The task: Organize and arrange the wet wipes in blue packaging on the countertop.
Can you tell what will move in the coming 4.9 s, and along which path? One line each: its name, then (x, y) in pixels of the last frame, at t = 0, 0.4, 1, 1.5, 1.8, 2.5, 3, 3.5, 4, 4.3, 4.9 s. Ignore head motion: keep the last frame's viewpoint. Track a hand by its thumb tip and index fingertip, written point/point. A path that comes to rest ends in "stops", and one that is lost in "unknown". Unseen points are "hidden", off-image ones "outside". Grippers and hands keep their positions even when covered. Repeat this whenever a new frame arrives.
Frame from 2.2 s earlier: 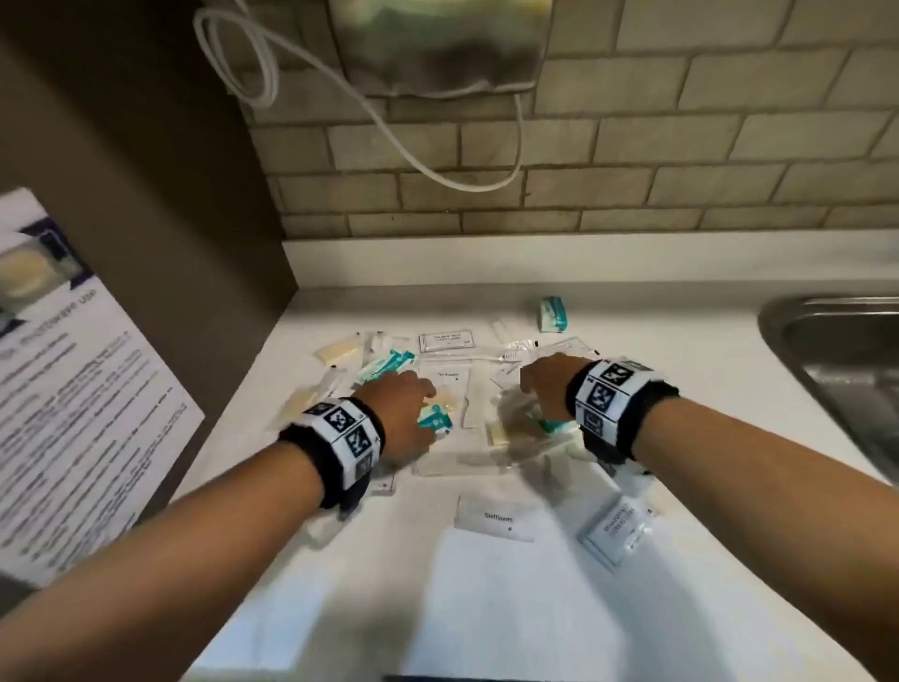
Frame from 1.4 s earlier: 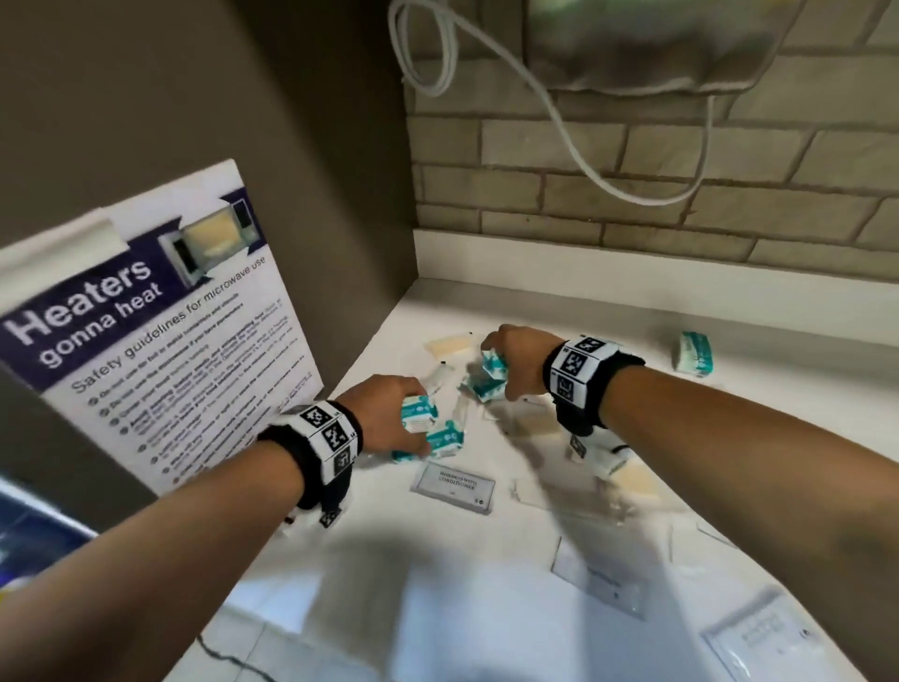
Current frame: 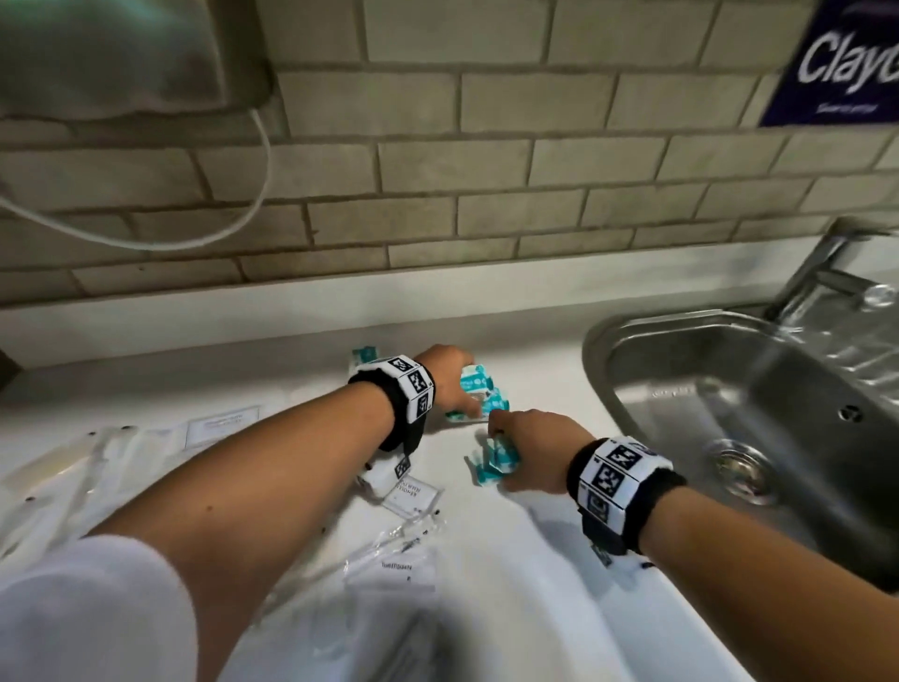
blue wet wipe packet: (364, 357) (364, 357) (364, 357) (364, 357) (364, 357) (371, 383) (438, 370) (475, 387) (479, 389) stops
blue wet wipe packet: (476, 380) (473, 371) (478, 357) (481, 380) (483, 383) (474, 410) stops
blue wet wipe packet: (492, 405) (520, 390) (511, 395) stops
blue wet wipe packet: (486, 468) (503, 423) (514, 423) stops
blue wet wipe packet: (501, 453) (499, 417) (522, 466) (502, 475) (497, 468) (519, 510) stops
left hand: (482, 411)/(470, 378) (477, 396)/(466, 378) (472, 377)/(470, 347) (468, 388)/(473, 367) (478, 400)/(477, 372) (400, 345)/(384, 344) (441, 389)/(424, 355) (464, 373)/(467, 367) (467, 382)/(471, 374) (484, 402)/(477, 374) (481, 400)/(476, 372)
right hand: (501, 482)/(492, 436) (492, 455)/(477, 399) (526, 493)/(506, 453) (508, 500)/(487, 443) (506, 493)/(489, 441) (456, 447)/(454, 388) (466, 448)/(460, 398) (472, 465)/(472, 411) (471, 493)/(470, 416) (513, 542)/(473, 423) (518, 531)/(469, 424)

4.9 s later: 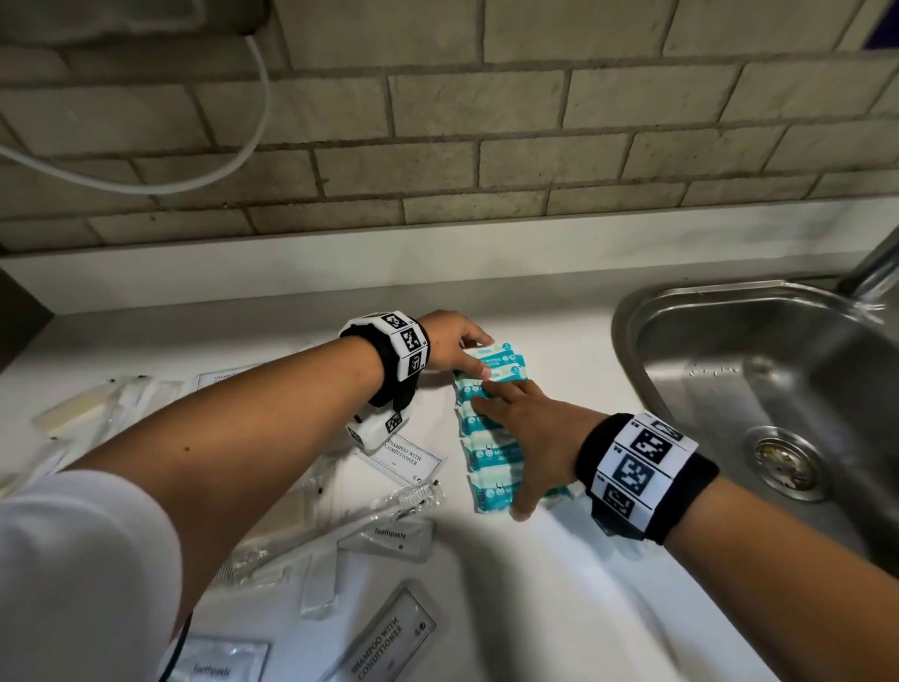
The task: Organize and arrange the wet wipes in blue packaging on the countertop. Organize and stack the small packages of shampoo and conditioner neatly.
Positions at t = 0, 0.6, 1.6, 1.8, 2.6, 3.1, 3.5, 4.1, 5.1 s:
shampoo and conditioner sachet: (402, 460) (402, 460) (402, 442) (358, 393) (53, 477) (46, 588) (76, 506) (204, 480) hidden
shampoo and conditioner sachet: (386, 636) (386, 636) outside outside (177, 366) (235, 369) (131, 381) (145, 519) hidden
shampoo and conditioner sachet: (222, 375) (222, 375) (222, 375) (222, 375) (222, 375) (241, 370) (164, 369) (210, 501) hidden
shampoo and conditioner sachet: hidden hidden hidden hidden outside (8, 649) (53, 562) hidden hidden
stack of shampoo and conditioner sachets: hidden hidden hidden hidden hidden hidden hidden (213, 490) (256, 349)
left hand: (490, 371)/(489, 340) (483, 370)/(479, 338) (393, 454)/(390, 432) (342, 396)/(341, 393) (33, 470)/(53, 468) (34, 654)/(62, 574) (72, 551)/(67, 506) (188, 550)/(247, 467) (240, 366)/(241, 333)
right hand: (514, 515)/(474, 396) (510, 516)/(473, 394) (400, 645)/(380, 655) (373, 642)/(356, 651) (214, 384)/(239, 349) (277, 391)/(287, 363) (187, 406)/(201, 363) (242, 518)/(236, 461) (322, 436)/(306, 421)

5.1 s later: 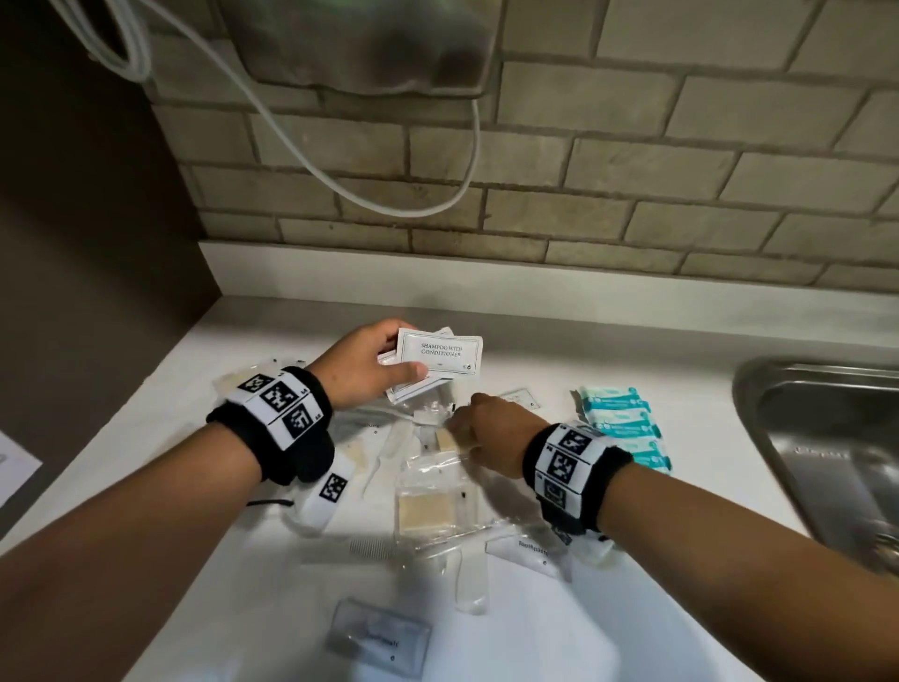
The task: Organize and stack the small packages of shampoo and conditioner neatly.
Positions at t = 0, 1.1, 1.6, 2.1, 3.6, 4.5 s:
shampoo and conditioner sachet: (514, 401) (500, 436) (543, 375) hidden hidden hidden
stack of shampoo and conditioner sachets: (435, 357) (475, 362) (529, 386) (480, 393) (521, 470) (521, 519)
white toothpaste sachet: (531, 553) (531, 553) (531, 553) (529, 551) hidden (450, 426)
toothbrush in clear wrapper: (471, 541) (471, 541) (471, 541) (471, 536) hidden (303, 495)
left hand: (422, 369)/(423, 341) (462, 369)/(474, 349) (510, 374)/(546, 360) (478, 383)/(475, 366) (524, 471)/(531, 446) (498, 528)/(500, 499)
right hand: (473, 445)/(452, 428) (523, 448)/(514, 430) (557, 414)/(546, 352) (544, 560)/(541, 424) (545, 503)/(546, 474) (532, 535)/(536, 509)

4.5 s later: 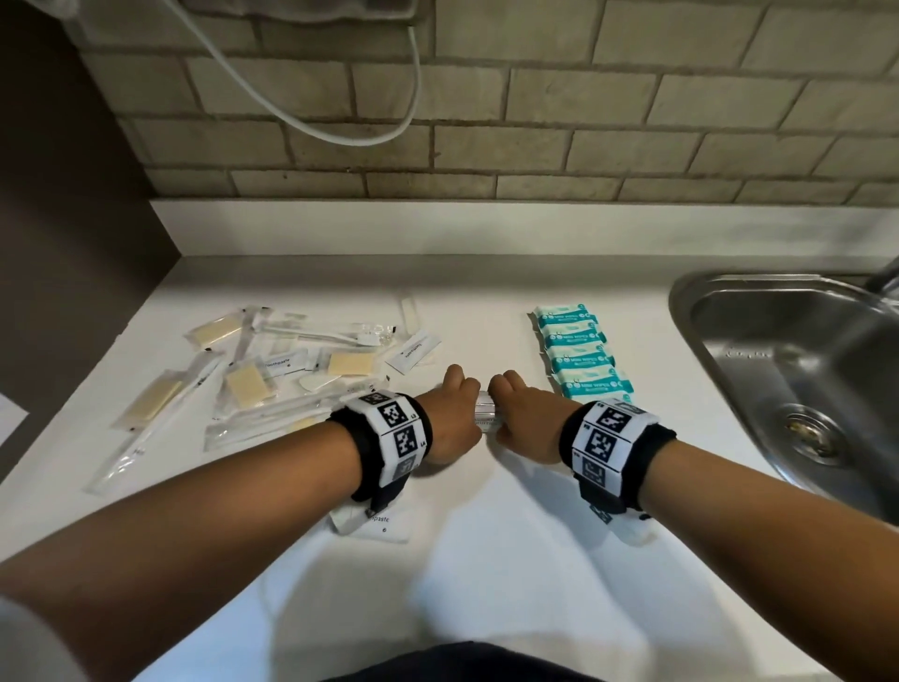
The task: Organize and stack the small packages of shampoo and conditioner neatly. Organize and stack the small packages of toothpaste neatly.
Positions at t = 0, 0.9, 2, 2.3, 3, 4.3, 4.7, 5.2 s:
stack of shampoo and conditioner sachets: (486, 412) (501, 396) stops
white toothpaste sachet: (374, 523) (374, 523) (374, 523) (374, 523) (376, 500) (333, 421) (267, 339) hidden
white toothpaste sachet: (413, 352) (413, 352) (413, 352) (414, 350) (417, 348) (261, 328) (243, 323) hidden
stack of white toothpaste sachets: hidden hidden hidden hidden hidden hidden (258, 334) (194, 310)
left hand: (467, 423)/(468, 403) (469, 377)/(478, 384) (485, 424)/(482, 398) (475, 394)/(474, 355) (413, 360)/(397, 357) (245, 326)/(252, 303) (232, 300)/(248, 305) (190, 310)/(185, 295)
right hand: (496, 425)/(499, 406) (506, 387)/(521, 387) (525, 423)/(518, 396) (520, 415)/(508, 373) (385, 516)/(380, 484) (352, 408)/(355, 411) (283, 359)/(282, 333) (250, 322)/(250, 298)

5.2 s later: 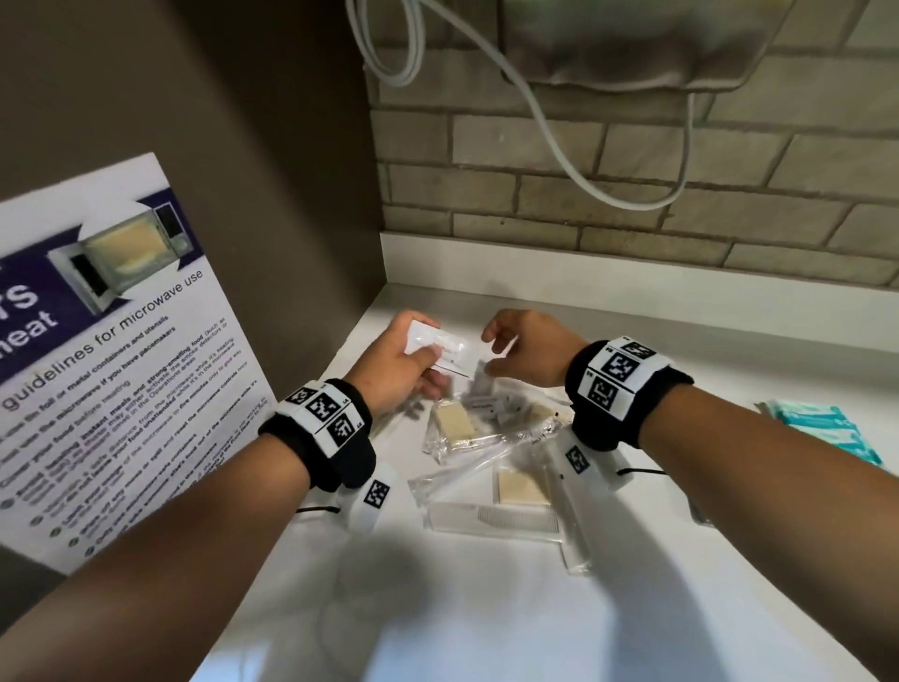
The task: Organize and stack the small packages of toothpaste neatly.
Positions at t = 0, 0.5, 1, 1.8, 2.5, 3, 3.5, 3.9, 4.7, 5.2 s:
white toothpaste sachet: (485, 404) hidden hidden (512, 342) (533, 328) (559, 363) hidden hidden hidden hidden
stack of white toothpaste sachets: (442, 349) (428, 334) (459, 338) (457, 354) (522, 388) (537, 369) (646, 378) (726, 381) (715, 433) (716, 435)
left hand: (437, 347)/(440, 334) (419, 333)/(424, 318) (453, 336)/(459, 324) (446, 352)/(452, 339) (529, 375)/(531, 364) (509, 358)/(535, 349) (654, 350)/(653, 353) (719, 353)/(727, 359) (693, 428)/(695, 423) (688, 411)/(689, 417)
right hand: (484, 367)/(484, 342) (490, 399)/(487, 397) (528, 389)/(510, 398) (528, 316)/(529, 314) (531, 369)/(526, 351) (554, 404)/(556, 363) (653, 413)/(672, 339) (740, 412)/(746, 386) (724, 445)/(717, 411) (748, 438)/(733, 425)

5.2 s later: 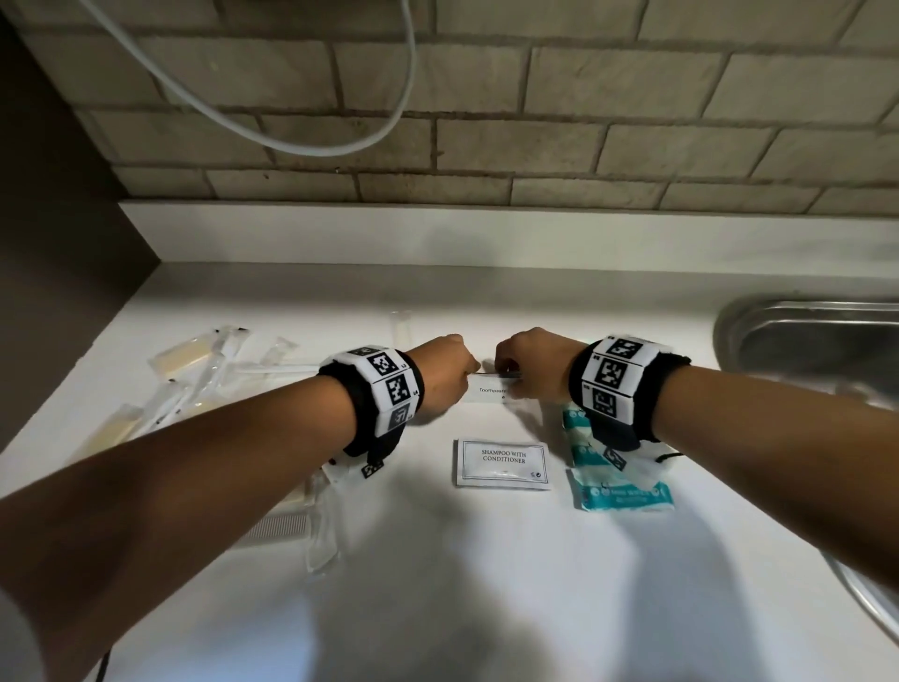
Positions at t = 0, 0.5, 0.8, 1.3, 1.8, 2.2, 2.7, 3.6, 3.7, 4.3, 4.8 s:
stack of white toothpaste sachets: (489, 388) (495, 362) (493, 353) (495, 357) (495, 353) (494, 351) (495, 352) (494, 348) (494, 349) (489, 349) (481, 353)
left hand: (459, 369)/(472, 372) (470, 352)/(477, 341) (470, 337)/(479, 337) (489, 392)/(485, 341) (485, 370)/(480, 352) (485, 387)/(474, 362) (492, 375)/(496, 351) (480, 369)/(485, 349) (480, 367)/(485, 348) (479, 365)/(489, 330) (251, 330)/(260, 314)
right hand: (513, 387)/(504, 375) (520, 374)/(518, 351) (514, 359)/(511, 345) (511, 380)/(504, 349) (514, 381)/(494, 335) (506, 376)/(506, 356) (510, 374)/(512, 356) (512, 371)/(507, 350) (513, 372)/(509, 352) (512, 373)/(507, 353) (282, 467)/(263, 426)

